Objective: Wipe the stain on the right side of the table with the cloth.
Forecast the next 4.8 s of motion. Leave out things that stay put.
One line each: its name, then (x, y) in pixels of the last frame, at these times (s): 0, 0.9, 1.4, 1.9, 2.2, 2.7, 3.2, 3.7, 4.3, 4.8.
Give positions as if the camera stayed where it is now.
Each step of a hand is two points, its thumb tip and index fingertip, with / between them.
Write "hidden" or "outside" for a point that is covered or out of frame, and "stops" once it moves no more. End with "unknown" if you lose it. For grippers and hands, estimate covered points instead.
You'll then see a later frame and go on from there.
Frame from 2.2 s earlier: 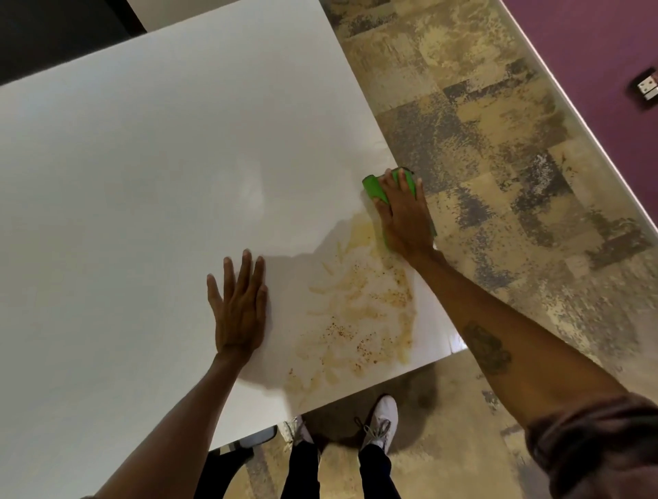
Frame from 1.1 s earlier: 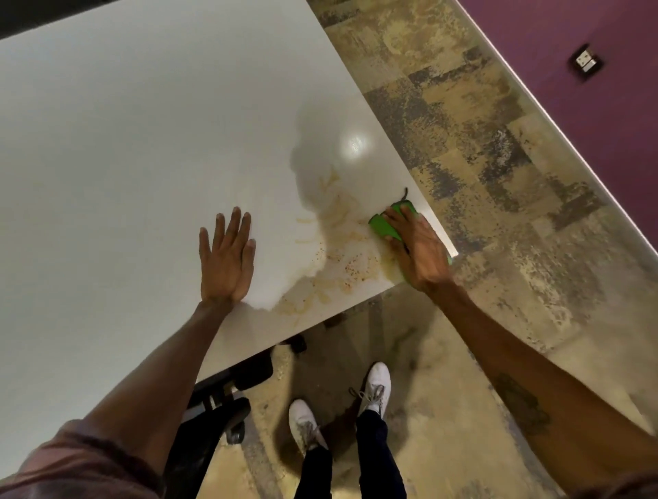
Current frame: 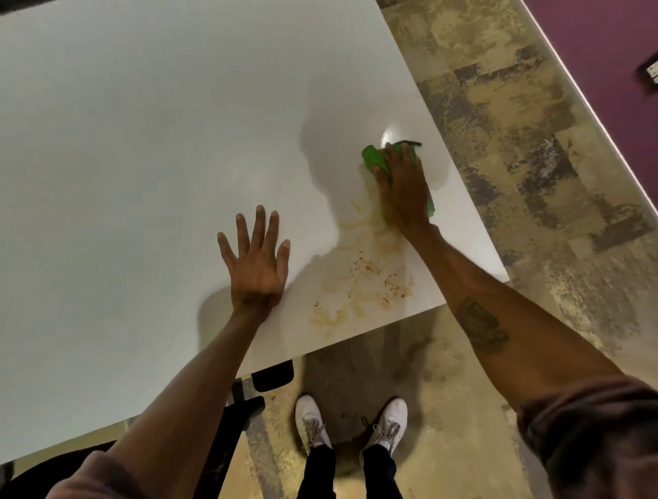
green cloth: (397, 178) (397, 202) (377, 282) (385, 241) (326, 284) (381, 290) (323, 318) (401, 308) (359, 249) (415, 272)
left hand: (282, 245)/(269, 215) (282, 243)/(269, 214) (279, 249)/(272, 223) (258, 275)/(253, 246) stops
right hand: (379, 169)/(385, 150) (382, 200)/(377, 182) (363, 294)/(350, 274) (368, 238)/(365, 218) (312, 293)/(300, 271) (373, 302)/(359, 283) (306, 331)/(290, 315) (387, 322)/(369, 308) (337, 254)/(329, 238) (401, 277)/(397, 251)

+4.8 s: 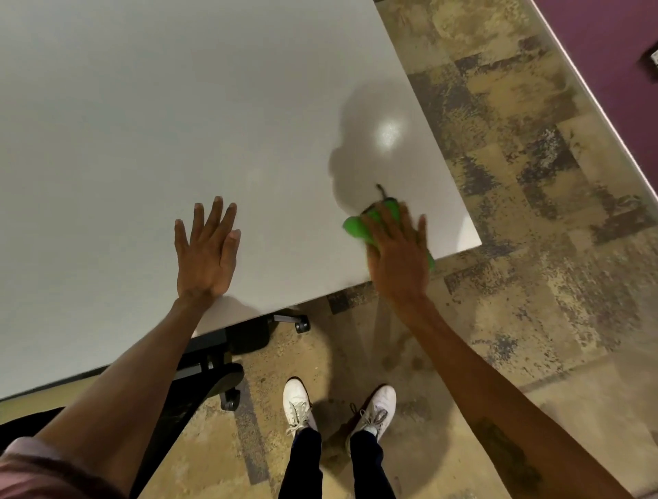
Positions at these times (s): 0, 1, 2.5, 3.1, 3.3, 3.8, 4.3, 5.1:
green cloth: (386, 234) (387, 132) (335, 295) (452, 254) (497, 251) (511, 257) (471, 204) (421, 103)
left hand: (230, 232)/(227, 206) (228, 231)/(227, 206) (229, 222)/(231, 213) (249, 212)/(237, 210) (251, 213)/(236, 209) (249, 211)/(235, 206) (257, 209)/(240, 203) (253, 207)/(237, 191)
right hand: (371, 239)/(367, 213) (365, 130)/(371, 119) (317, 301)/(310, 306) (444, 278)/(420, 270) (480, 269)/(464, 259) (492, 243)/(485, 227) (461, 178)/(453, 183) (421, 77)/(417, 86)

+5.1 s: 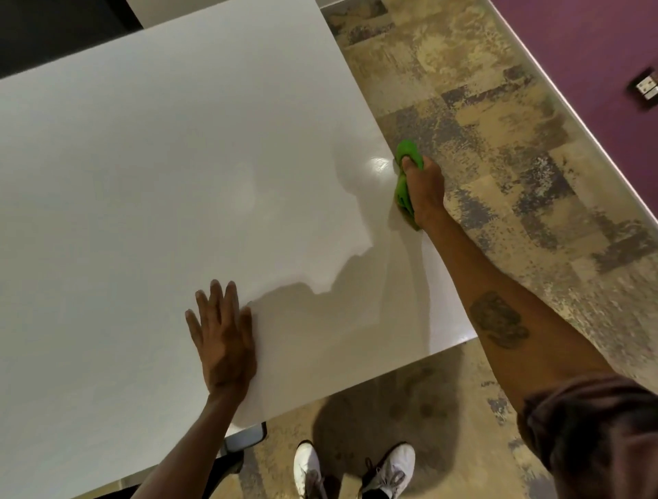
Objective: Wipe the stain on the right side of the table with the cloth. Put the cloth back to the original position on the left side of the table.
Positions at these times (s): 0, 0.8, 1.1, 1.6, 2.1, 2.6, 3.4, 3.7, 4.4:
green cloth: (409, 183) (353, 241) (324, 309) (295, 383) (274, 406) (206, 434) (41, 482) outside outside
left hand: (241, 309)/(224, 287) (241, 313)/(226, 290) (238, 312)/(226, 289) (224, 317)/(232, 297) (216, 364)/(230, 338) (168, 424)/(191, 388) outside outside outside
right hand: (406, 160)/(404, 164) (345, 240)/(343, 214) (312, 306)/(302, 282) (278, 377)/(272, 348) (253, 383)/(265, 369) (185, 428)/(200, 401) (74, 487)/(73, 457) outside outside

